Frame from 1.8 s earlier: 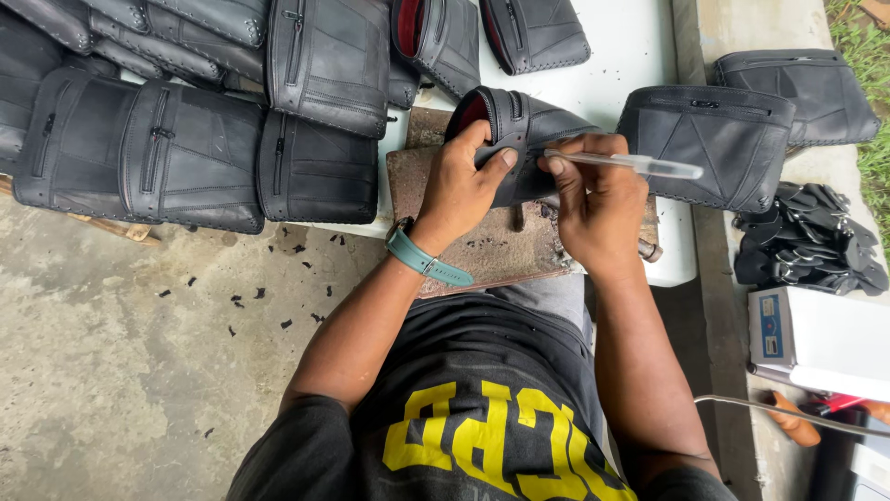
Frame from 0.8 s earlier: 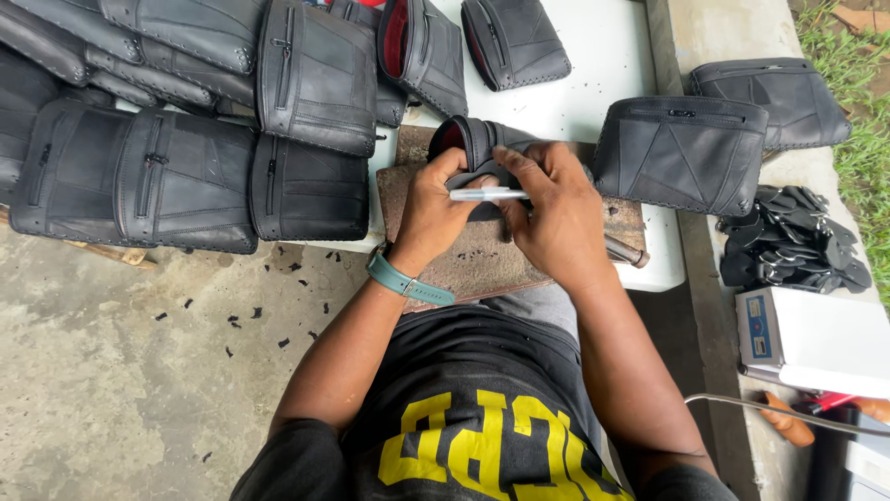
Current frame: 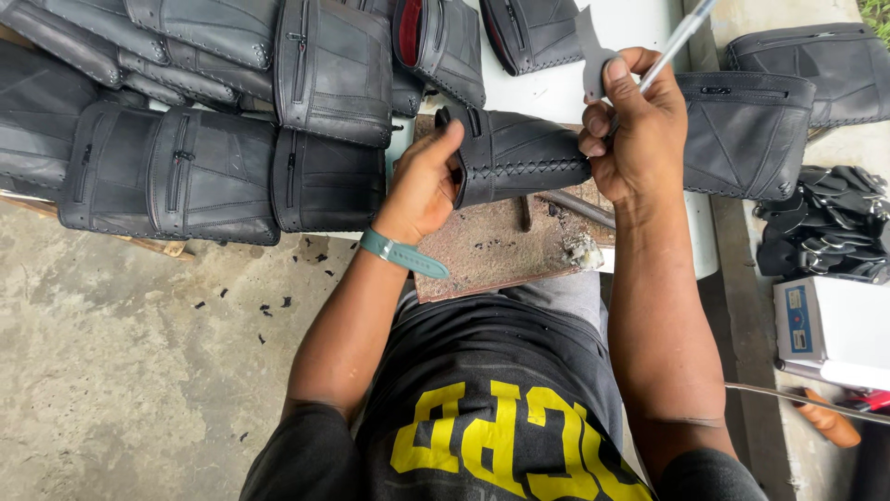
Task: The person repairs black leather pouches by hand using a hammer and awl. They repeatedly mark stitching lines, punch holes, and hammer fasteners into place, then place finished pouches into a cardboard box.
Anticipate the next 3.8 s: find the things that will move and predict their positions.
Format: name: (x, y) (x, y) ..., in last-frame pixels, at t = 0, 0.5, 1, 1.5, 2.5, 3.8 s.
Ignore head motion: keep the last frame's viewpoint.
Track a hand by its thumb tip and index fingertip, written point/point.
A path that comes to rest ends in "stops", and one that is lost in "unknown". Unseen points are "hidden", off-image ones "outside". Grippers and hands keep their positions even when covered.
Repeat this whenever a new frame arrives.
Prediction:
black leather pouch with red lining: (515, 156) (550, 156) (548, 164) (552, 160) (565, 151) (562, 142)
clear plastic pen: (665, 58) (620, 171) (625, 190) (609, 166) (672, 142) (663, 152)
small leather template tab: (594, 53) (554, 227) (537, 225) (521, 180) (522, 160) (543, 158)
left hand: (449, 131)/(467, 125) (475, 124)/(497, 124) (495, 178)/(510, 161) (531, 174)/(533, 168) (525, 147)/(511, 143) (549, 140)/(535, 140)
right hand: (618, 62)/(617, 68) (576, 216)/(572, 200) (564, 234)/(574, 215) (565, 180)/(607, 156) (583, 152)/(638, 143) (587, 141)/(610, 140)

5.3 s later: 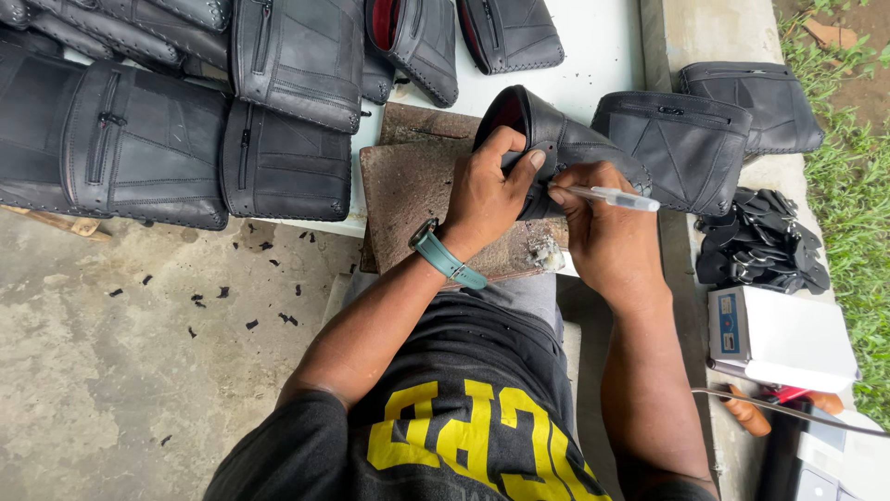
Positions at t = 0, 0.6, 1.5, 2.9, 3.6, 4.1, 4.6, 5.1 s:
black leather pouch with red lining: (553, 150) (550, 152) (541, 153) (516, 207) (383, 326) (290, 355) (339, 367) (339, 352)
clear plastic pen: (605, 195) (607, 187) (637, 169) hidden (534, 94) stops
small leather template tab: (534, 164) (534, 166) (535, 178) (489, 111) (475, 109) stops
left hand: (542, 153)/(522, 155) (541, 155)/(522, 152) (544, 164)/(529, 161) (494, 87)/(493, 84) (367, 318)/(406, 212) (270, 312)/(305, 295) (358, 357)/(360, 346) (350, 327)/(367, 310)
right hand: (558, 188)/(571, 184) (557, 188)/(570, 184) (574, 161)/(592, 160) (539, 93)/(542, 73) (440, 322)/(455, 281) (421, 284)/(429, 254) (424, 305)/(405, 255) (375, 329)/(389, 307)

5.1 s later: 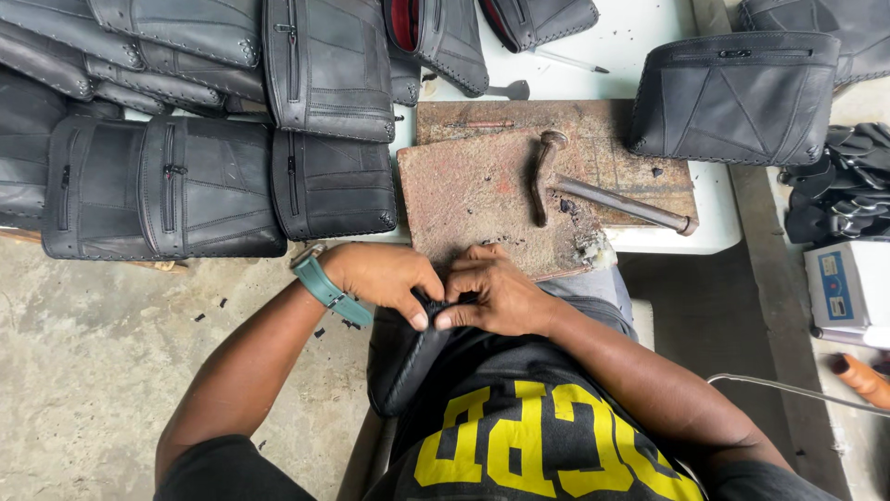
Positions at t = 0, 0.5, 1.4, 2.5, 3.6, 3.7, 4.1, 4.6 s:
black leather pouch with red lining: (407, 355) (408, 305) (427, 305) (409, 283) (406, 287) (408, 290) (429, 292) (438, 280)
thin metal hole punch: (487, 124) (487, 124) (487, 124) (487, 124) (487, 124) (484, 106) (431, 213) (423, 193)
left hand: (418, 333)/(431, 313) (412, 277)/(403, 216) (432, 345)/(384, 293) (410, 287)/(367, 246) (468, 113)/(478, 110) (466, 102)/(473, 94) (443, 222)/(436, 215) (431, 198)/(420, 192)
right hand: (442, 332)/(452, 308) (442, 283)/(464, 273) (445, 295)/(450, 266) (433, 273)/(436, 244) (442, 256)/(456, 226) (443, 259)/(456, 229) (452, 259)/(463, 232) (430, 330)/(419, 285)

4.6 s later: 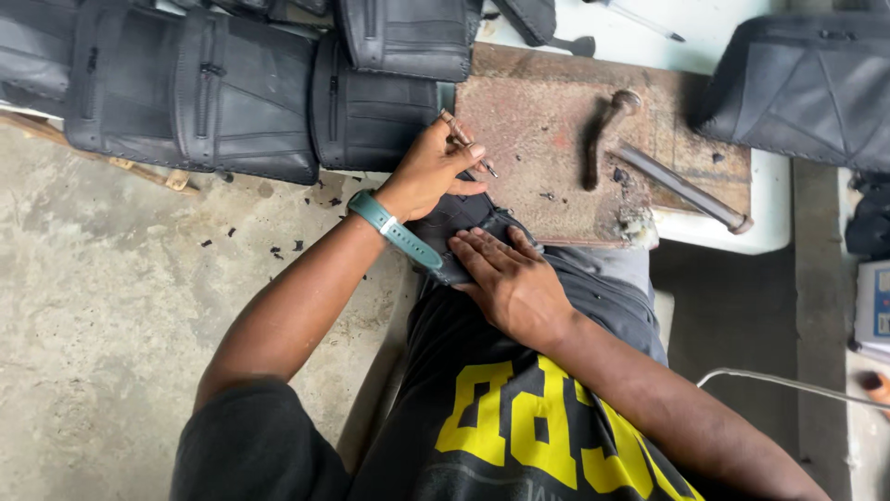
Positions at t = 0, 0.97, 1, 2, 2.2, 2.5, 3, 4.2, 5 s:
black leather pouch with red lining: (466, 239) (459, 243) (459, 243) (476, 248) (480, 245) (476, 243) (467, 248) (458, 253) (460, 258)
metal hammer: (651, 168) (651, 168) (651, 168) (769, 75) (650, 134) (864, 80) (627, 154) (635, 165) (635, 165)
thin metal hole punch: (469, 143) (459, 174) (460, 174) (484, 196) (487, 192) (484, 196) (477, 196) (470, 186) (478, 195)
left hand: (479, 150)/(468, 142) (473, 186)/(467, 180) (474, 187)/(467, 181) (485, 219)/(483, 206) (487, 215)/(487, 204) (483, 221)/(482, 208) (476, 216)/(471, 206) (482, 207)/(474, 203) (486, 221)/(479, 214)
right hand: (460, 286)/(456, 238) (461, 290)/(457, 239) (460, 290)/(456, 238) (688, 130)/(707, 118) (666, 174)/(681, 118) (637, 202)/(642, 165) (642, 178)/(630, 140) (524, 273)/(510, 240) (533, 281)/(497, 250)

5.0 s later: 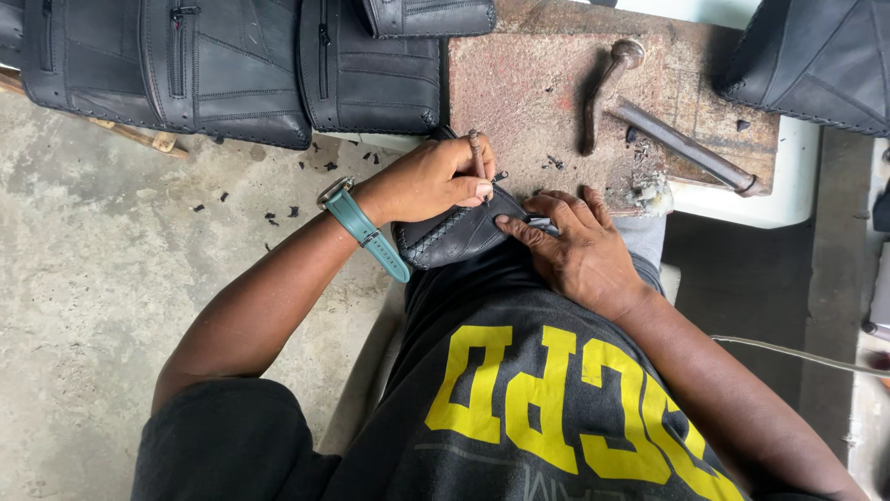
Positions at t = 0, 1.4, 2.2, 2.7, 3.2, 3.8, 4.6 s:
black leather pouch with red lining: (459, 230) (462, 218) (453, 230) (417, 313) (418, 286) (350, 283) (486, 206)
metal hammer: (651, 129) outside (686, 123) stops
thin metal hole punch: (480, 161) (494, 182) (465, 171) (558, 78) (594, 101) stops
left hand: (487, 189)/(480, 182) (488, 205)/(486, 194) (479, 180)/(465, 180) (554, 97)/(520, 96) (449, 228)/(453, 146) (292, 268)/(272, 223) (441, 250)/(438, 219)
right hand: (535, 254)/(499, 221) (668, 188)/(662, 178) (494, 247)/(513, 189) (470, 341)/(477, 309) (477, 270)/(488, 249) (460, 313)/(440, 274) (507, 181)/(499, 176)

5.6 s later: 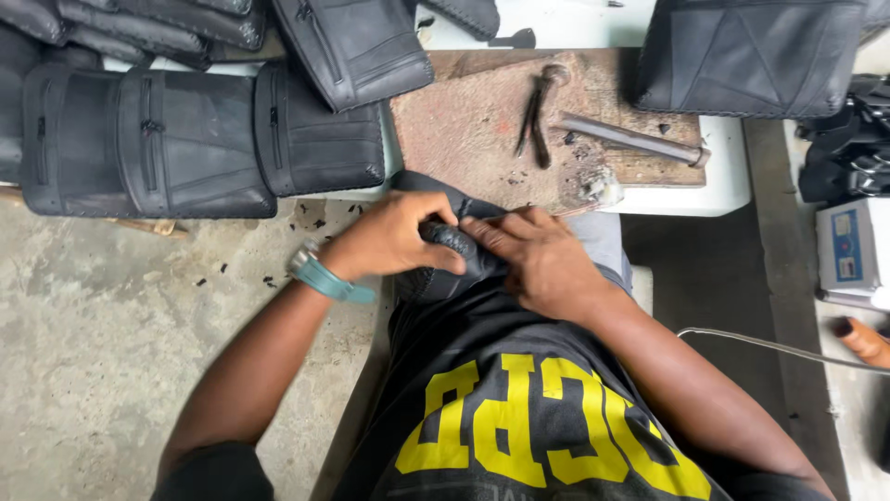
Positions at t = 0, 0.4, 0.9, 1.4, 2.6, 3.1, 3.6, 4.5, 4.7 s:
metal hammer: (601, 131) (601, 131) (601, 131) (601, 131) (598, 131) (755, 14) (821, 69) (590, 146) (590, 146)
thin metal hole punch: (527, 122) (544, 128) (531, 120) (428, 147) (436, 182) (453, 187) (457, 186) (432, 181) (424, 169)
left hand: (463, 252)/(450, 229) (545, 149)/(521, 122) (527, 148)/(517, 110) (437, 160)/(431, 151) (453, 202)/(445, 196) (464, 209)/(457, 202) (465, 206)/(455, 201) (444, 198)/(443, 193) (440, 182)/(429, 181)
right hand: (515, 280)/(471, 225) (493, 258)/(460, 227) (493, 257)/(461, 224) (492, 258)/(460, 224) (607, 156)/(613, 122) (701, 41)/(715, 46) (800, 35)/outside (520, 264)/(497, 221) (496, 271)/(472, 229)

